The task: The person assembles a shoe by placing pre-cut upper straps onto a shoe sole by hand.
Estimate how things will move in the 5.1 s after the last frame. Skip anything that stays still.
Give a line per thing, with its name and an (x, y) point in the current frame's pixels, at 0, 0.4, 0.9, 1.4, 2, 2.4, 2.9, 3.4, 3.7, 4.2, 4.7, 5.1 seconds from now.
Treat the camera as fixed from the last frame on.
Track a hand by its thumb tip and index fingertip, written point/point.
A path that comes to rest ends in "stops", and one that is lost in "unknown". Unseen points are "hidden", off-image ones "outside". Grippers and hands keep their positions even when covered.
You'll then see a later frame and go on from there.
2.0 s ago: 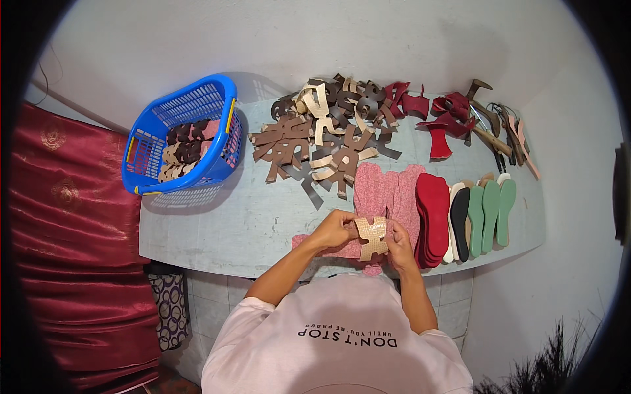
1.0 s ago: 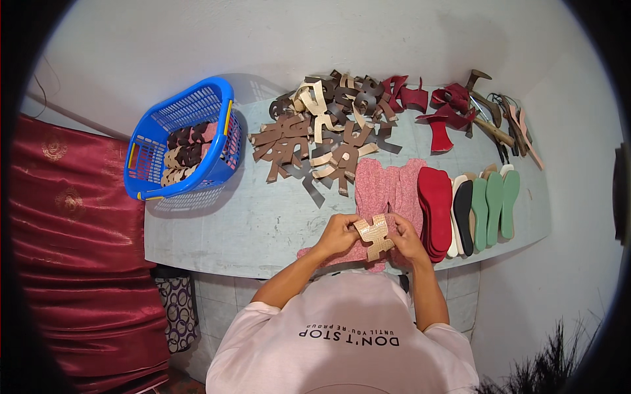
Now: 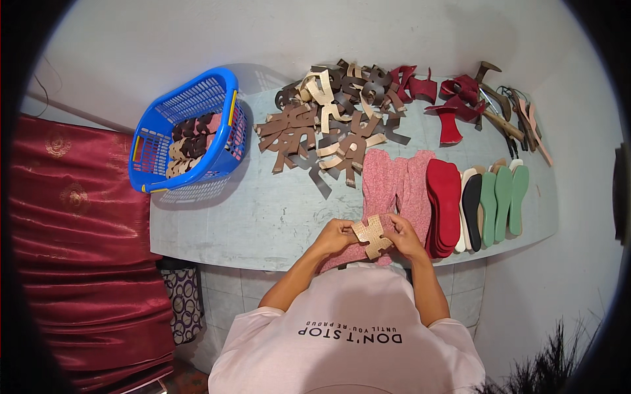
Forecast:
pink speckled shoe sole: (350, 253) (350, 251) (350, 247) (345, 248) (319, 248) (297, 239) (290, 176) (278, 175) (270, 177) (260, 195) (259, 200) (256, 204)
beige textured H-shaped strap: (373, 235) (371, 232) (370, 235) (364, 234) (338, 233) (322, 222) (322, 188) (309, 193) (301, 195) (290, 202) (289, 207) (289, 210)
left hand: (362, 237)/(364, 233) (361, 234)/(362, 229) (360, 228)/(360, 225) (352, 226)/(354, 224) (327, 235)/(334, 230) (302, 222)/(308, 216) (276, 223)/(279, 217) (285, 218)/(287, 200) (274, 214)/(281, 202) (270, 209)/(277, 206) (275, 215)/(276, 203) (275, 214)/(275, 199)
right hand: (382, 233)/(378, 219) (379, 229)/(374, 217) (381, 234)/(377, 221) (373, 233)/(369, 219) (347, 229)/(345, 219) (328, 219)/(326, 208) (326, 193)/(330, 182) (312, 198)/(321, 184) (308, 199)/(315, 187) (296, 206)/(302, 192) (294, 206)/(296, 198) (303, 197)/(296, 198)

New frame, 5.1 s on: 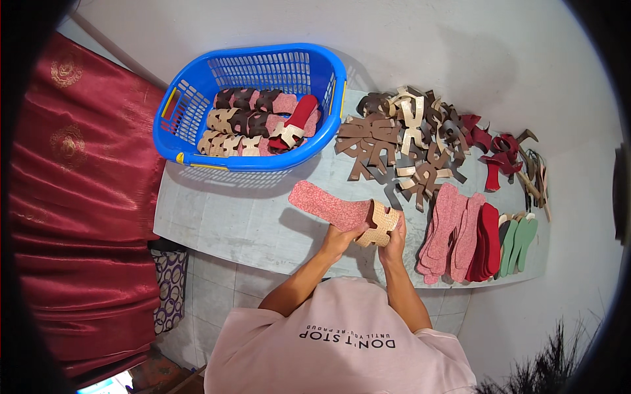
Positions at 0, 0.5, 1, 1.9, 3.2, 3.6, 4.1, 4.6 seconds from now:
pink speckled shoe sole: (341, 212) (340, 214) (341, 215) (370, 225) (426, 232) (427, 228) (425, 230) (418, 233)
beige textured H-shaped strap: (380, 225) (377, 226) (377, 229) (401, 245) (446, 260) (448, 254) (444, 256) (441, 256)
left hand: (366, 227)/(363, 210) (363, 228)/(362, 214) (362, 230)/(361, 215) (388, 243)/(388, 229) (445, 256)/(444, 241) (445, 250)/(443, 235) (441, 251)/(439, 236) (427, 257)/(432, 238)
right hand: (398, 215)/(388, 214) (395, 219)/(387, 217) (385, 230)/(383, 221) (410, 242)/(407, 237) (446, 258)/(442, 253) (452, 252)/(449, 246) (448, 255)/(445, 249) (446, 252)/(442, 248)

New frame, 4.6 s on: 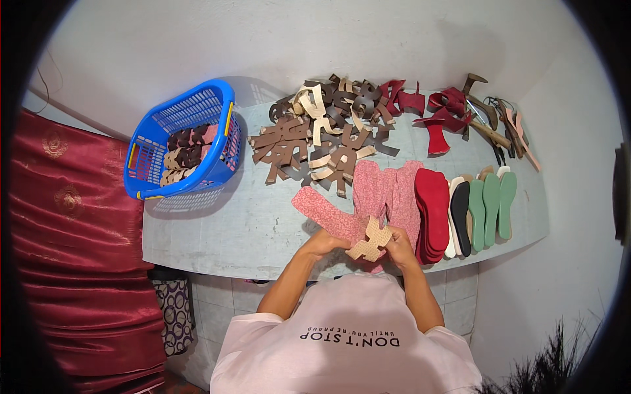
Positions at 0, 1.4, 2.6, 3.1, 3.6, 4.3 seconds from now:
left hand: (351, 244)/(356, 223) (358, 246)/(358, 227) (358, 230)/(356, 220) (356, 231)/(355, 220) (362, 232)/(360, 223) (363, 228)/(361, 221)
right hand: (377, 236)/(372, 232) (380, 239)/(373, 234) (374, 235)/(368, 226) (372, 235)/(367, 220) (376, 232)/(371, 225) (372, 233)/(369, 227)

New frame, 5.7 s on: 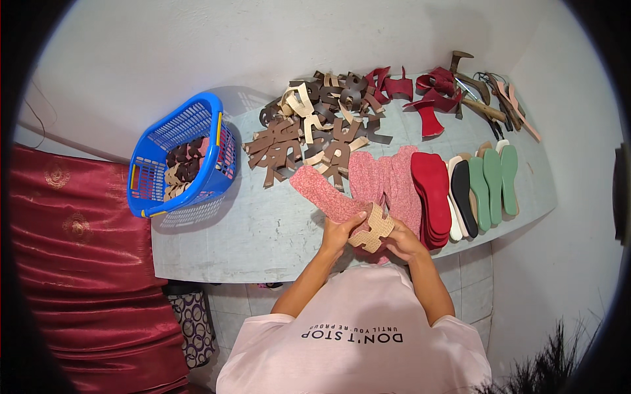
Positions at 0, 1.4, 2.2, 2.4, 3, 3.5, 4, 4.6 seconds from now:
pink speckled shoe sole: (336, 205) (334, 204) (335, 209) (335, 210) (335, 209) (336, 211) (335, 211) (335, 218)
beige textured H-shaped strap: (373, 229) (368, 231) (365, 236) (366, 236) (366, 235) (365, 235) (364, 236) (370, 243)
right hand: (381, 228)/(372, 216) (373, 230)/(366, 223) (371, 237)/(365, 230) (371, 234)/(364, 228) (371, 235)/(365, 229) (372, 240)/(365, 231) (374, 240)/(366, 232) (377, 241)/(372, 235)

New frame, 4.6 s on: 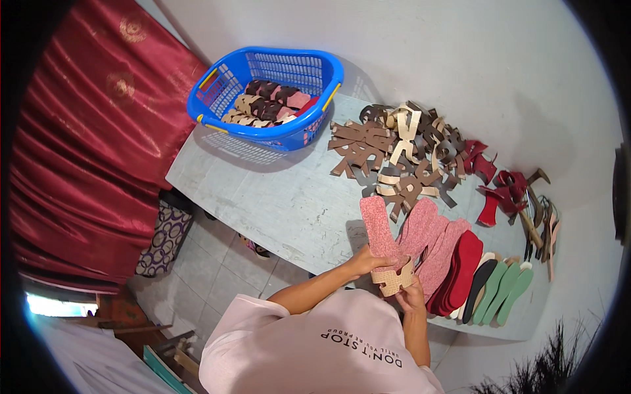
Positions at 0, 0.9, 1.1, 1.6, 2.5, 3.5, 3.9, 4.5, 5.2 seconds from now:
pink speckled shoe sole: (381, 241) (325, 210) (302, 192) (275, 167) (268, 100) (287, 76) (289, 86) (292, 91) (301, 103)
beige textured H-shaped strap: (394, 280) (345, 249) (321, 231) (287, 202) (274, 135) (302, 89) (304, 97) (307, 104) (315, 121)
right hand: (399, 281)/(399, 274) (348, 245)/(348, 233) (326, 228)/(329, 215) (293, 199)/(298, 188) (283, 131)/(291, 123) (308, 88)/(306, 83) (309, 98)/(308, 93) (318, 97)/(311, 101) (317, 95)/(316, 107)

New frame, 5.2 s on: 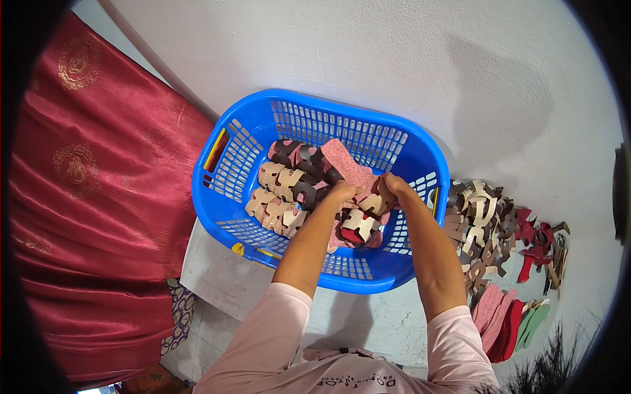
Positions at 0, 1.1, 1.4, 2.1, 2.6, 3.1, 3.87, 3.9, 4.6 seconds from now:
left hand: (366, 189)/(357, 190) (366, 191)/(357, 195) (365, 190)/(359, 195) (358, 190)/(356, 193) (356, 187)/(351, 190) (346, 174)/(355, 159) (333, 174)/(345, 161) (333, 174)/(345, 161) (334, 183)/(344, 172)
right hand: (385, 172)/(379, 184) (387, 185)/(387, 184) (382, 190)/(381, 180) (374, 200)/(382, 185) stops

